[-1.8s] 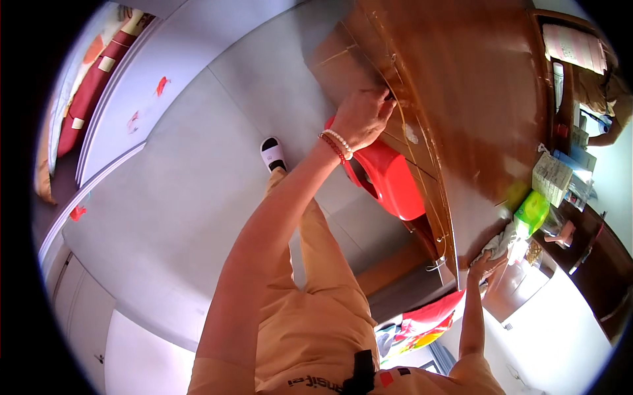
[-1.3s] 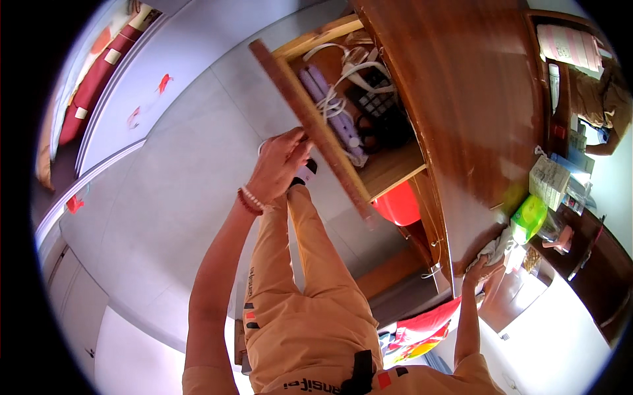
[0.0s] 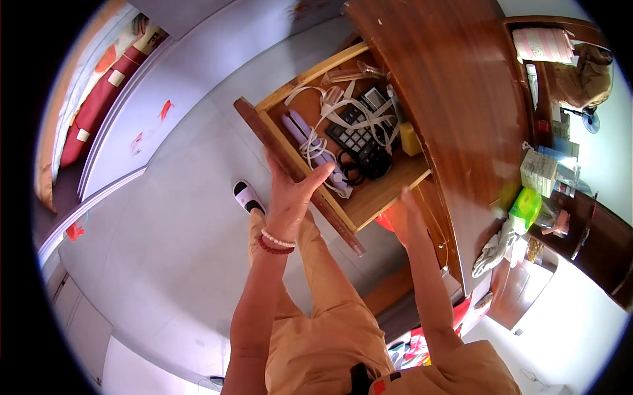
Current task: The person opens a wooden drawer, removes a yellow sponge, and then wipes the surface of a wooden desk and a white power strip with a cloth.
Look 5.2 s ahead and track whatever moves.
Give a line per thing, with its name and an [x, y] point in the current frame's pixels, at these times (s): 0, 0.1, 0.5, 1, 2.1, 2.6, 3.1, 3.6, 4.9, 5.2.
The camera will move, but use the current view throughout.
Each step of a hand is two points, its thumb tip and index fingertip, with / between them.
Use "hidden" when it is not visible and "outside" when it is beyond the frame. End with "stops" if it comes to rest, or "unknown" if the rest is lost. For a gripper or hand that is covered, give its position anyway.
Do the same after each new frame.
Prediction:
wooden drawer: [338, 140] [336, 138] [339, 143] [334, 153] [319, 163] [312, 170] [270, 177] [238, 116] [538, 88] [536, 83]
yellow sponge: [409, 138] [408, 136] [417, 142] [410, 154] [394, 163] [377, 175] [315, 203] [299, 196] [559, 140] [558, 130]
translucent plastic pouch: hidden hidden [403, 103] [395, 116] [377, 125] [354, 136] [291, 166] [274, 98] [562, 120] [560, 116]
left hand: [328, 165]/[296, 132] [324, 166]/[294, 135] [305, 184]/[292, 153] [294, 214]/[281, 179] [265, 230]/[250, 200] [236, 244]/[221, 218] [181, 272]/[171, 244] [70, 277]/[65, 222] [552, 9]/[538, 5] [553, 8]/[543, 9]
right hand: [401, 184]/[387, 178] [403, 176]/[385, 173] [389, 191]/[385, 186] [407, 197]/[395, 189] [392, 196]/[395, 186] [373, 211]/[381, 192] [311, 238]/[334, 210] [279, 293]/[354, 223] [560, 137]/[540, 156] [553, 124]/[534, 141]

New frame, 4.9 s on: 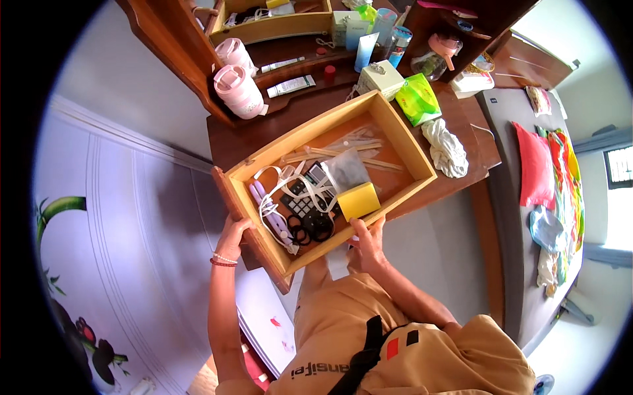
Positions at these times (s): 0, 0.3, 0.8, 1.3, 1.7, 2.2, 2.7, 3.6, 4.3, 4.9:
wooden drawer: [321, 183] [320, 176] [318, 171] [314, 173] [309, 171] [313, 175] [321, 182] stops
yellow sponge: [359, 201] [355, 197] [352, 190] [355, 174] [366, 154] [379, 126] [451, 119] [455, 142] [372, 175] [372, 183]
translucent plastic pouch: [345, 171] [343, 162] [352, 163] [352, 163] [352, 163] [352, 163] [352, 163] [327, 104] [383, 187] [383, 187]
left hand: [252, 223]/[250, 208] [245, 201]/[247, 189] [244, 195]/[247, 186] [242, 193]/[243, 184] [239, 200]/[241, 195] [241, 198]/[241, 190] [257, 156]/[233, 140] [300, 92]/[299, 88] [214, 185]/[211, 174] [301, 308]/[300, 304]
right hand: [354, 220]/[374, 208] [346, 212]/[364, 203] [369, 185]/[375, 168] [366, 179]/[365, 165] [397, 152]/[376, 149] [396, 129]/[398, 125] [468, 120]/[467, 118] [474, 142]/[471, 139] [400, 170]/[403, 153] [448, 163]/[458, 138]

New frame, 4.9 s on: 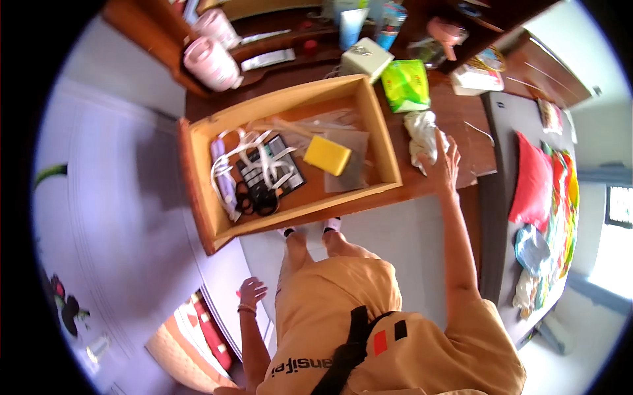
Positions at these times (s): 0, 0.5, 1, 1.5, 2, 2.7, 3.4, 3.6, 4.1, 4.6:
left hand: [254, 281]/[254, 277] [288, 324]/[288, 322] [350, 320]/[340, 319] [367, 294]/[354, 295] [368, 285]/[357, 289] [361, 293]/[353, 296] [333, 302]/[326, 297] [306, 264]/[303, 258] [319, 238]/[318, 235] [311, 250]/[310, 247]
right hand: [422, 156]/[437, 130] [425, 175]/[431, 159] [442, 189]/[456, 180] [467, 185]/[475, 177] [466, 188]/[474, 180] [455, 184]/[460, 177] [447, 180]/[456, 172] [433, 180]/[443, 170] [419, 165]/[431, 150] [416, 162]/[432, 147]

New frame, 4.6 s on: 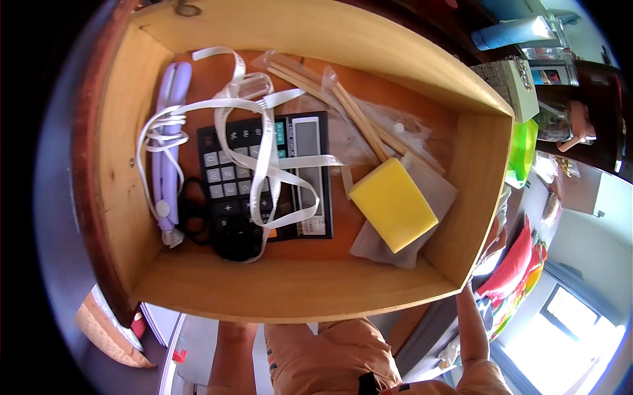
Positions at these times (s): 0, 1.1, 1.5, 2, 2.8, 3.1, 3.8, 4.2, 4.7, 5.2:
wooden drawer: [292, 168] [292, 168] [282, 205] [252, 297] [182, 357] [195, 344] [227, 332] [229, 333] [226, 328] [227, 323]
yellow sponge: [394, 204] [394, 204] [373, 224] [358, 314] [192, 351] [204, 334] [234, 310] [236, 305] [229, 300] [234, 292]
translucent plastic pouch: [405, 212] [405, 212] [390, 238] [377, 326] [200, 347] [210, 328] [239, 301] [245, 298] [240, 291] [248, 283]
left hand: [260, 278]/[260, 272] [87, 340]/[78, 303] [143, 324]/[140, 294] outside/[146, 353] outside/[188, 393] outside/[194, 384] [239, 392]/[231, 382] [243, 394]/[234, 385] [242, 390]/[232, 378] [248, 388]/[236, 376]
right hand: [466, 224]/[499, 219] [476, 297]/[483, 258] [425, 266]/[435, 248] [426, 373]/[440, 352] [190, 363]/[181, 348] [206, 338]/[201, 316] [258, 359]/[268, 334] [267, 350]/[272, 329] [263, 350]/[269, 322] [268, 342]/[273, 314]

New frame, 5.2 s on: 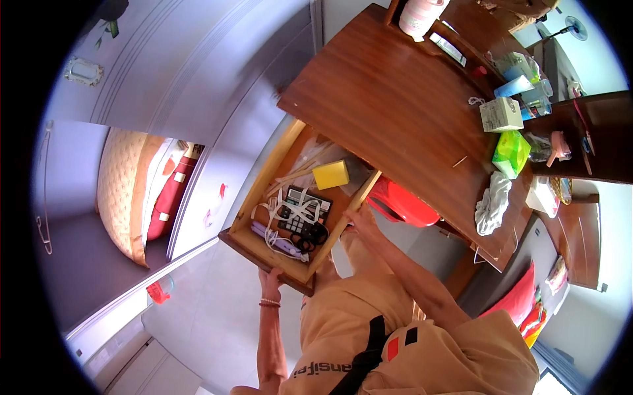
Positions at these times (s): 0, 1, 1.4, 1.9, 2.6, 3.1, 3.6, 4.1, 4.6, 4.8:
wooden drawer: [302, 202] [316, 175] [322, 176] [329, 190] [314, 195] [313, 187] [322, 167] [340, 153] [334, 159] [327, 161]
yellow sponge: [330, 175] hidden hidden hidden hidden [346, 150] [357, 132] [372, 122] [368, 126] [364, 127]
left hand: [279, 269]/[272, 257] [308, 215]/[299, 206] [318, 207]/[306, 196] [328, 213]/[304, 207] [309, 234]/[295, 223] [256, 200]/[244, 201] [264, 190]/[256, 179] [270, 179]/[268, 167] [267, 179]/[266, 175] [266, 183]/[264, 175]
right hand: [344, 211]/[354, 197] [357, 185]/[375, 175] [346, 202]/[360, 189] [359, 214]/[365, 204] [341, 232]/[347, 220] [334, 232]/[343, 219] [339, 216]/[356, 200] [351, 207]/[365, 197] [348, 207]/[360, 196] [344, 207]/[359, 196]

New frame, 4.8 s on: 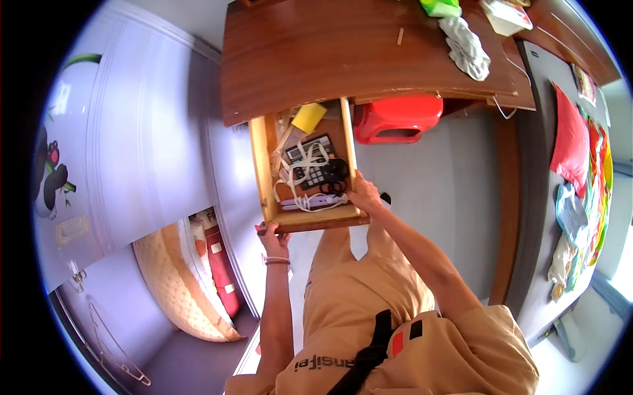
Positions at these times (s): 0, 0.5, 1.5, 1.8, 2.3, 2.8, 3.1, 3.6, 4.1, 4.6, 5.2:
wooden drawer: [306, 168] [306, 172] [302, 155] [305, 153] [300, 133] [293, 119] [287, 109] hidden hidden hidden hidden
white cloth: [466, 47] [466, 47] [466, 47] [466, 47] [466, 47] [466, 47] [466, 47] [466, 47] [450, 43] [442, 61] [390, 27]
wooden toothpick: [400, 37] [400, 37] [400, 37] [400, 37] [400, 37] [400, 37] [400, 37] [400, 37] [400, 37] [400, 37] [330, 65]
left hand: [276, 224]/[270, 219] [280, 227]/[270, 222] [270, 203]/[265, 198] [273, 194]/[270, 192] [266, 155]/[261, 157] [258, 134]/[259, 128] [257, 126]/[258, 117] [254, 151]/[261, 151] [280, 187]/[283, 187] [401, 35]/[387, 28] [320, 68]/[318, 64]
right hand: [350, 192]/[356, 173] [353, 195]/[358, 169] [346, 171]/[352, 152] [350, 163]/[355, 146] [342, 124]/[346, 114] [325, 142]/[335, 133] [312, 107]/[318, 97] [372, 82]/[371, 70] [452, 47]/[459, 30] [442, 67]/[451, 45] [381, 26]/[390, 6]

